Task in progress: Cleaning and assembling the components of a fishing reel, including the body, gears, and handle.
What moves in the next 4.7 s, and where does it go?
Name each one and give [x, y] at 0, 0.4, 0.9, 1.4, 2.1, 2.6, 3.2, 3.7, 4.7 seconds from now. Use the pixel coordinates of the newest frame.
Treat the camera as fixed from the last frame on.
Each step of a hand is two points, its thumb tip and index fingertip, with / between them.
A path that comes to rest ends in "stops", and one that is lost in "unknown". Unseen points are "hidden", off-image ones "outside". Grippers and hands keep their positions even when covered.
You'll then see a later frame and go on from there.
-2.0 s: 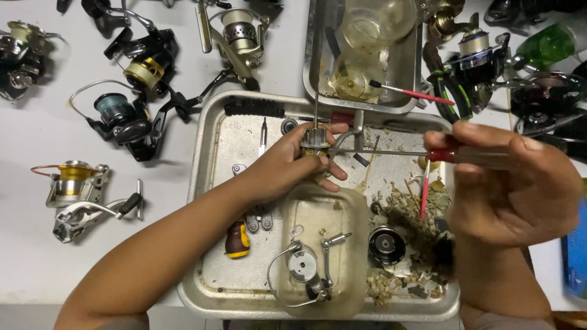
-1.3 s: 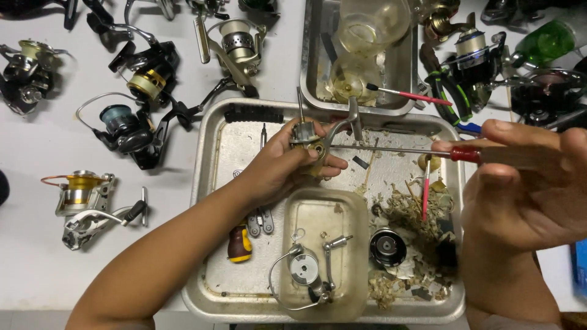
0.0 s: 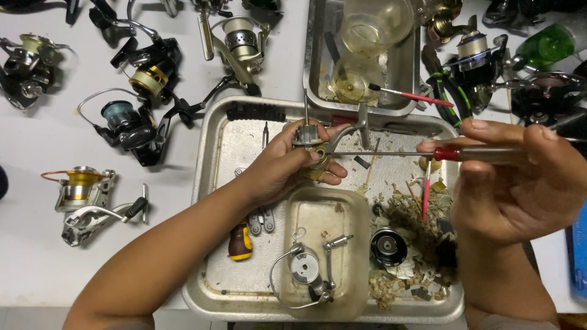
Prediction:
fishing reel body with shaft: [314, 146] [310, 143] [296, 130] [293, 134] [292, 136] [293, 135] [294, 130] [295, 132] [301, 137]
long red-handled screwdriver: [442, 153] [424, 161] [415, 159] [406, 188] [403, 187] [405, 187] [414, 187] stops
left hand: [319, 157]/[329, 136] [321, 151]/[324, 136] [309, 144]/[308, 128] [314, 144]/[303, 135] [312, 144]/[302, 137] [313, 145]/[303, 135] [322, 150]/[308, 128] [322, 149]/[309, 129] [322, 152]/[317, 137]
right hand: [480, 161]/[539, 137] [448, 180]/[495, 165] [429, 172]/[460, 158] [423, 199]/[397, 185] [409, 198]/[398, 182] [407, 199]/[397, 180] [411, 195]/[409, 180] [411, 199]/[404, 184] [414, 201]/[401, 183]

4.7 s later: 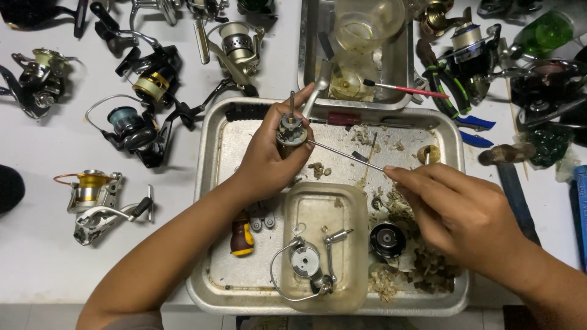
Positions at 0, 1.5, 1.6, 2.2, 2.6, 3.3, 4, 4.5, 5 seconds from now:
fishing reel body with shaft: [293, 131] [292, 126] [292, 127] [288, 129] [289, 128] [276, 117] [286, 130] [296, 142] [321, 131]
long red-handled screwdriver: [400, 176] [400, 181] [400, 182] [393, 182] [393, 181] [441, 214] [439, 221] [420, 217] hidden
left hand: [314, 145]/[307, 130] [308, 153]/[308, 124] [307, 155]/[307, 124] [302, 153]/[301, 126] [302, 151]/[300, 126] [301, 122]/[287, 109] [308, 148]/[305, 110] [315, 165]/[319, 114] [316, 154]/[324, 117]
right hand: [405, 189]/[390, 171] [414, 193]/[390, 176] [409, 193]/[391, 178] [395, 194]/[380, 175] [396, 191]/[380, 173] [462, 231]/[455, 212] [446, 233]/[447, 212] [359, 133]/[356, 127] [387, 120]/[379, 113]

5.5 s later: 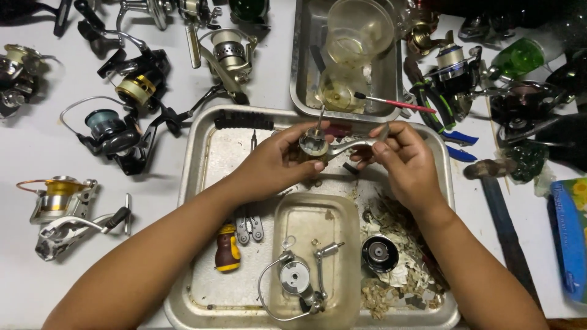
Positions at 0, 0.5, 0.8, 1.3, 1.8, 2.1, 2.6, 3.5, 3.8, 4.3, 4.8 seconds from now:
fishing reel body with shaft: [316, 147] [318, 148] [320, 149] [324, 156] [335, 173] [336, 172] [336, 171] [336, 174] [338, 175] [317, 147] [272, 111]
left hand: [321, 167]/[325, 123] [321, 168]/[328, 123] [323, 171]/[334, 135] [321, 172]/[333, 138] [331, 178]/[339, 162] [330, 176]/[340, 163] [327, 179]/[342, 155] [331, 184]/[342, 156] [333, 186]/[346, 159] [321, 166]/[318, 123] [288, 122]/[257, 82]
right hand: [377, 144]/[374, 135] [378, 156]/[384, 148] [372, 154]/[379, 152] [364, 171]/[371, 146] [351, 178]/[352, 175] [349, 176]/[351, 171] [349, 179]/[353, 172] [351, 178]/[354, 177] [350, 183]/[357, 178] [386, 153]/[390, 136] [403, 170]/[406, 168]

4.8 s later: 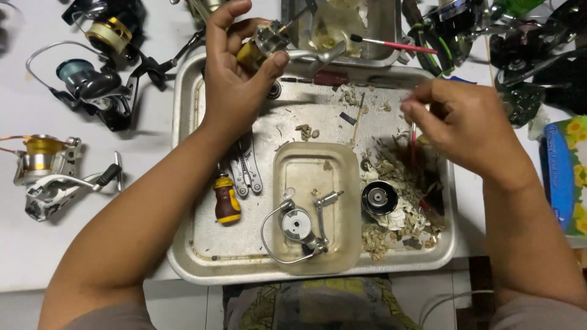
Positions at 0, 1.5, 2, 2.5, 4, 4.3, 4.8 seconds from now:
fishing reel body with shaft: [266, 43] [269, 46] [262, 47] [259, 47] [252, 39] [252, 38] [254, 43]
black reel spool: [378, 198] [378, 198] [378, 198] [379, 195] [309, 168] stops
crumpled used tissue: [401, 215] [401, 215] [401, 215] hidden [379, 196] [402, 190] [414, 198]
left hand: [284, 56]/[247, 8] [278, 59]/[256, 7] [264, 54]/[246, 5] [263, 54]/[241, 4] [258, 42]/[234, 2] [256, 45]/outside [257, 49]/[235, 3]
right hand: [404, 109]/[407, 107] [401, 165]/[400, 154] [415, 224]/[413, 210] [378, 214]/[366, 169] [397, 219]/[401, 221] [445, 198]/[445, 201] [416, 199]/[422, 202]

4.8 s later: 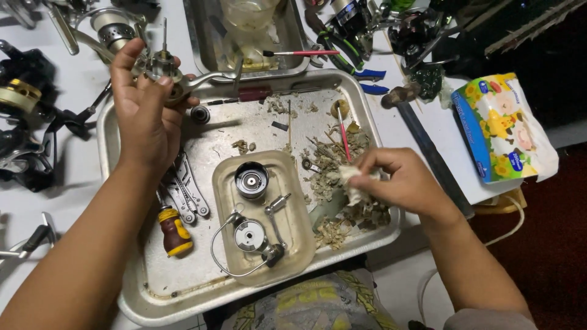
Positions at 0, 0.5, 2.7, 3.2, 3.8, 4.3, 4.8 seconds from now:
fishing reel body with shaft: [167, 76] [164, 72] [160, 72] [167, 74] [190, 109] [212, 112] [208, 95]
crumpled used tissue: [356, 183] [335, 195] stops
clean white tissue sheet: hidden hidden [557, 64] [316, 28] [192, 59] [208, 80] [229, 77]
left hand: [170, 81]/[139, 44] [164, 79]/[139, 43] [161, 80]/[137, 42] [169, 77]/[150, 41] [217, 109]/[208, 73] [229, 122]/[209, 76] [226, 109]/[187, 46]
right hand: [351, 183]/[358, 184] [532, 101]/[556, 100] outside [331, 16]/[334, 18] [222, 94]/[201, 66] [231, 93]/[229, 87] [229, 90]/[230, 90]

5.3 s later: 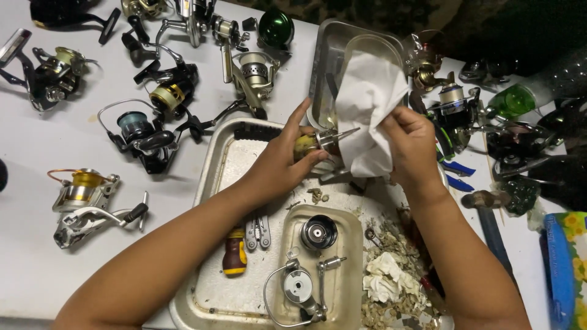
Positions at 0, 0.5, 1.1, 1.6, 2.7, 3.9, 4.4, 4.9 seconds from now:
fishing reel body with shaft: [319, 143] [320, 143] [311, 139] [312, 148] [320, 146] [326, 157] [321, 145] [296, 117]
clean white tissue sheet: [369, 110] [348, 127] [366, 126] [331, 132] [349, 152] [353, 157] [348, 133] [391, 107]
left hand: [324, 157]/[306, 101] [323, 157]/[305, 100] [315, 154]/[298, 93] [314, 168]/[303, 104] [324, 164]/[303, 98] [329, 177]/[314, 106] [322, 161]/[300, 94] [295, 131]/[268, 98]
right hand: [379, 112]/[374, 112] [335, 148]/[334, 132] [362, 128]/[370, 107] [326, 166]/[332, 157] [331, 155]/[340, 166] [333, 174]/[343, 158] [331, 156]/[337, 164] [398, 119]/[394, 118]

